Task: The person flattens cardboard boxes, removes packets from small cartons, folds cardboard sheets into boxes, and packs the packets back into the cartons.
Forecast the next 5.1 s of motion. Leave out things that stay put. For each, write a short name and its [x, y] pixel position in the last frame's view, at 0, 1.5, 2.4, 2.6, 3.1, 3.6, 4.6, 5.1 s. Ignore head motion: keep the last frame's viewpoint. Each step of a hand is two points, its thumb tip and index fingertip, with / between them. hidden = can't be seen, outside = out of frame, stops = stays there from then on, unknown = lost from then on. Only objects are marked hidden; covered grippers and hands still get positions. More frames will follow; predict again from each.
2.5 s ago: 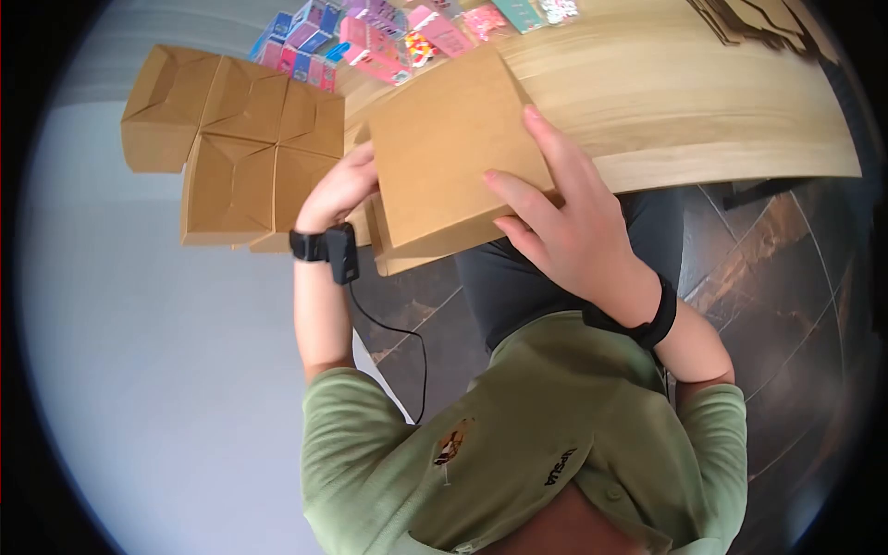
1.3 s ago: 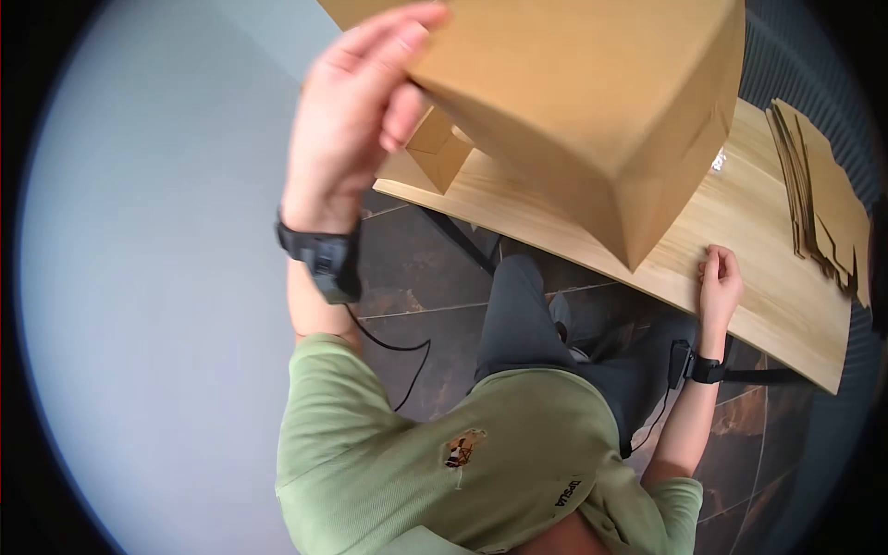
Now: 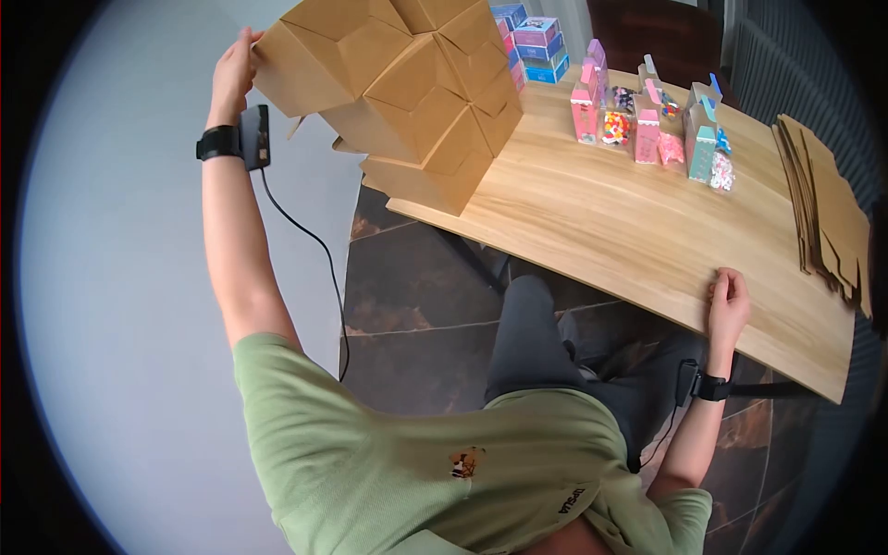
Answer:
brown cardboard box: [327, 53] [407, 56] stops
teal carton: [701, 143] [701, 143] [701, 143] [701, 143] [705, 146] [661, 285] [675, 260] [672, 263]
packet of white pieces: [721, 172] [721, 172] [722, 181] [725, 230] [716, 313] [742, 278] [700, 261] [687, 261]
left hand: [247, 32]/[260, 34] [596, 239]/[605, 227] [607, 243]/[614, 225] [647, 216]/[646, 188] [715, 148]/[707, 139] [666, 267]/[666, 253] [663, 295]/[676, 285] [661, 298]/[670, 277]
right hand: [724, 274]/[720, 272] [721, 276]/[719, 273] [721, 204]/[719, 176] [712, 261]/[725, 226] [697, 346]/[708, 312] [743, 295]/[750, 273] [702, 273]/[714, 255] [693, 261]/[708, 256]

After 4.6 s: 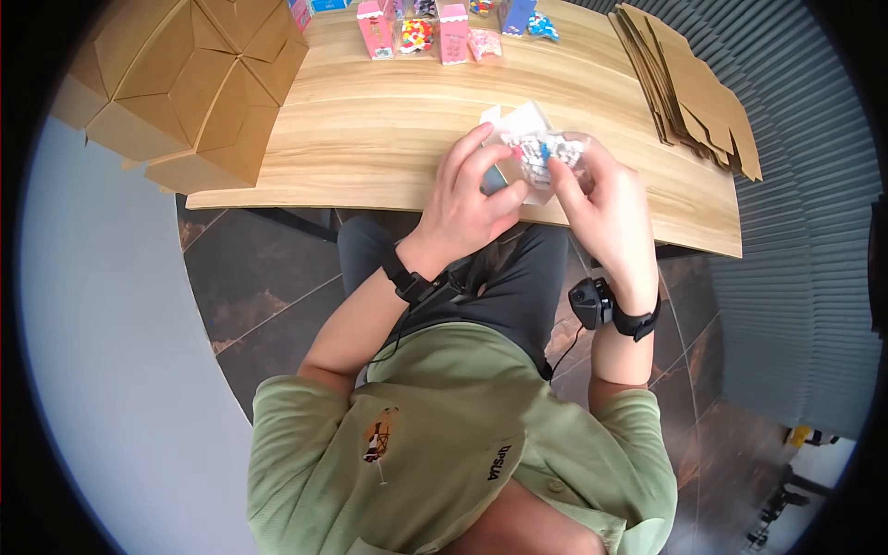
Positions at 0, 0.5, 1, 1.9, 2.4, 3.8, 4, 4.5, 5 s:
teal carton: [511, 160] [507, 164] [506, 163] [485, 162] [487, 164] [703, 194] [703, 206] stops
packet of white pieces: [545, 155] [527, 158] hidden hidden hidden hidden hidden hidden hidden
light pink carton with pink figure: [454, 35] [454, 35] [454, 35] [454, 35] [454, 35] [452, 34] [448, 68] [436, 119] [442, 127]
packet of pink pieces: [484, 44] [484, 44] [484, 44] [484, 44] [484, 44] [484, 44] [484, 44] [484, 47] [442, 55]
left hand: [506, 200]/[520, 188] [505, 204]/[509, 180] [509, 199]/[505, 169] [504, 192]/[478, 126] [503, 198]/[475, 141] [454, 29]/[441, 11] [449, 57]/[442, 34] [455, 157]/[417, 99] [462, 164]/[402, 99]
right hand: [551, 168]/[561, 145] [535, 157]/[553, 147] [530, 160]/[560, 106] [494, 176]/[492, 138] [493, 181]/[497, 142] [695, 193]/[720, 184] [607, 137]/[617, 111] [462, 90]/[467, 68] [475, 79]/[484, 63]

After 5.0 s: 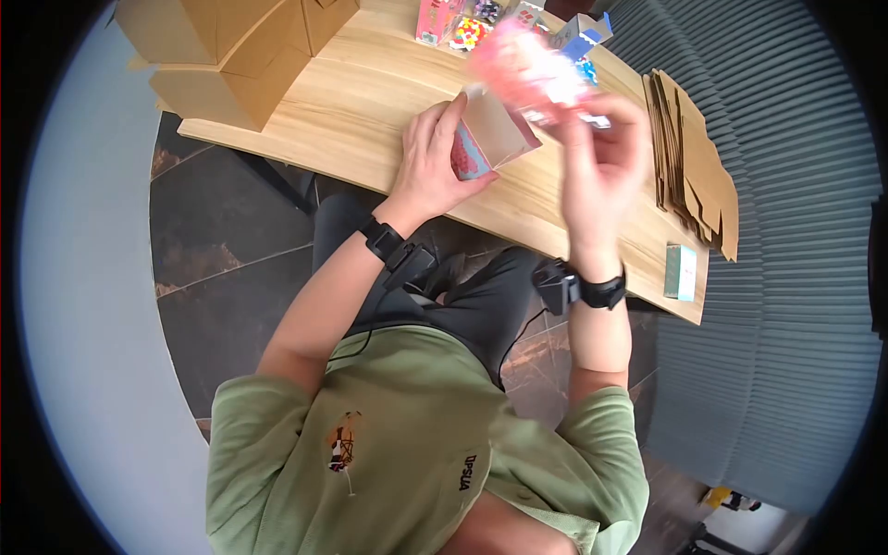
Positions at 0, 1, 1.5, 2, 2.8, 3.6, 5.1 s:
light pink carton with pink figure: [488, 136] [498, 146] [488, 146] [476, 141] [486, 145] [465, 139] [526, 161]
packet of pink pieces: [530, 72] [506, 149] hidden hidden hidden hidden hidden
left hand: [489, 176]/[461, 96] [490, 181]/[473, 106] [488, 177]/[473, 110] [484, 163]/[463, 99] unknown
right hand: [564, 111]/[578, 100] [533, 146]/[539, 103] [483, 154]/[506, 106] [485, 141]/[495, 104] [478, 179]/[489, 118] [489, 166]/[480, 120] [507, 191]/[530, 123]

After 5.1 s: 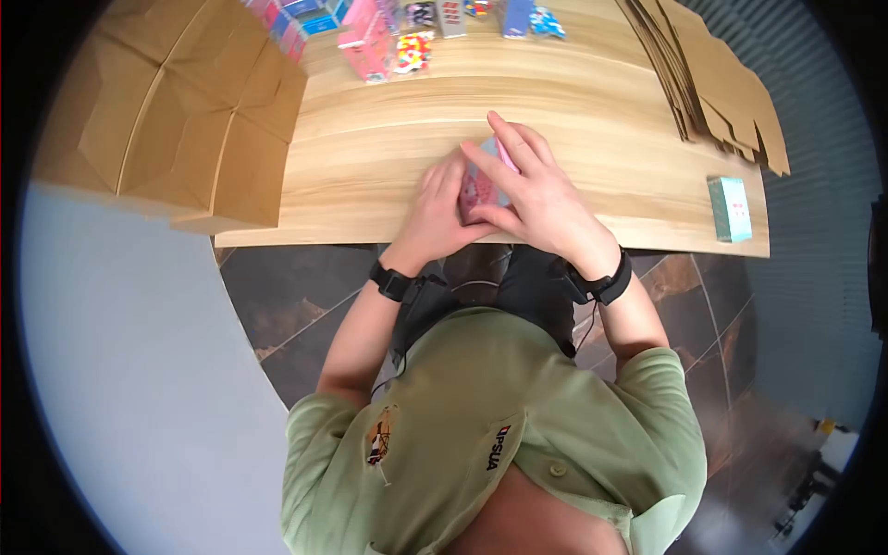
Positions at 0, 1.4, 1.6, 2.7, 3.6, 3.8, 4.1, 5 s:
light pink carton with pink figure: [486, 180] [703, 198] [727, 201] stops
pink carton with colorful figure: [368, 46] [368, 46] [368, 46] [376, 113] [394, 132] [394, 131] [402, 156] [413, 139]
packet of red, yellow and white pieces: [412, 53] [412, 53] [412, 53] [415, 58] [473, 192] [490, 184] [414, 136] [412, 150]
left hand: [495, 223]/[464, 143] [474, 202]/[466, 141] [392, 128]/[345, 86] [391, 132]/[361, 82] [419, 161]/[348, 119] [418, 160]/[351, 118] [428, 167]/[388, 118] [437, 178]/[371, 125]
right hand: [481, 214]/[468, 145] [693, 216]/[720, 198] [719, 209]/[744, 198] [408, 109]/[399, 88] [494, 241]/[466, 222] [506, 208]/[500, 194] [438, 160]/[453, 138] [428, 158]/[427, 98]

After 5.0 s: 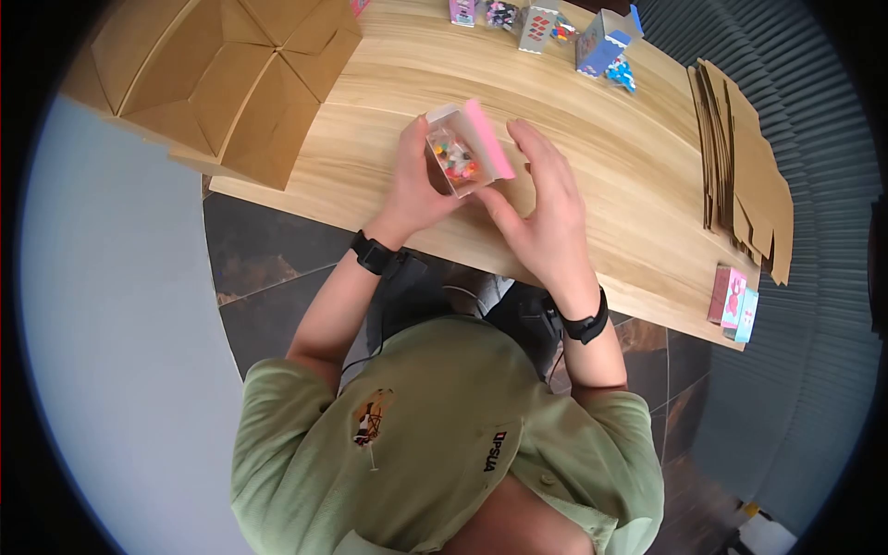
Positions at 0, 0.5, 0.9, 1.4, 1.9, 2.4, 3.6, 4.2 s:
pink carton with colorful figure: [466, 150] [462, 162] [459, 151] [504, 175] [677, 258] [721, 282] stops
blue carton: [604, 44] [604, 44] [604, 44] [604, 44] [604, 44] [604, 44] [545, 157] [518, 167]
packet of blue and white pieces: [622, 75] [622, 75] [622, 75] [622, 75] [622, 75] [622, 75] [620, 217] [558, 253]
left hand: [473, 195]/[425, 118] [477, 194]/[455, 126] [471, 192]/[429, 113] [490, 225]/[488, 130] [467, 189]/[481, 123] [478, 137]/[483, 83] [549, 184]/[549, 172] [519, 207]/[514, 176]
right hand: [488, 185]/[514, 125] [464, 184]/[475, 125] [447, 188]/[456, 134] [476, 227]/[488, 171] [650, 273]/[686, 268] [703, 279]/[734, 277] [589, 267]/[606, 229] [559, 293]/[563, 282]

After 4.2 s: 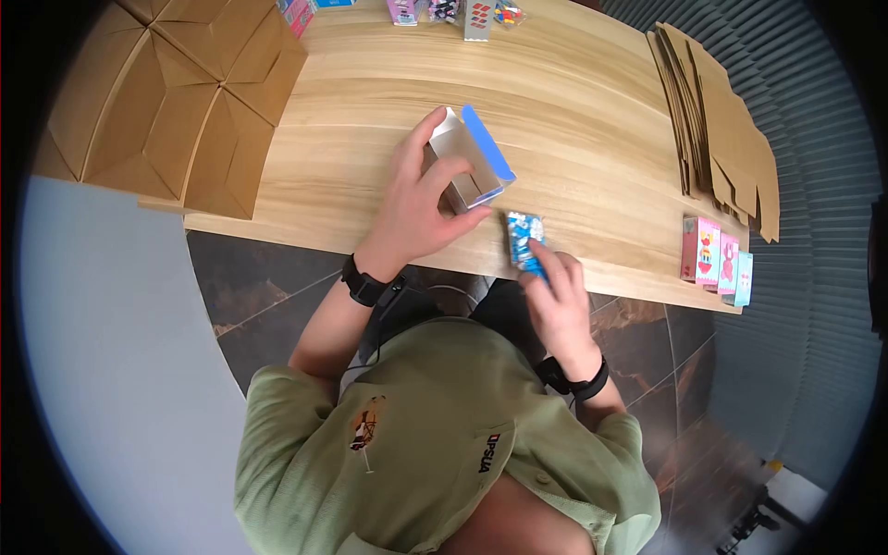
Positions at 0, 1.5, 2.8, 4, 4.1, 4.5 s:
blue carton: [468, 161] [475, 184] [529, 208] [756, 259] [762, 273] [755, 275]
left hand: [476, 202]/[463, 172] [494, 217]/[462, 158] [502, 232]/[512, 162] [495, 219]/[518, 182] [493, 219]/[516, 181] [487, 163]/[496, 119]
right hand: [533, 284]/[535, 272] [474, 197]/[482, 148] [525, 254]/[570, 206] [736, 270]/[764, 264] [748, 282]/[770, 275] [745, 274]/[766, 268]

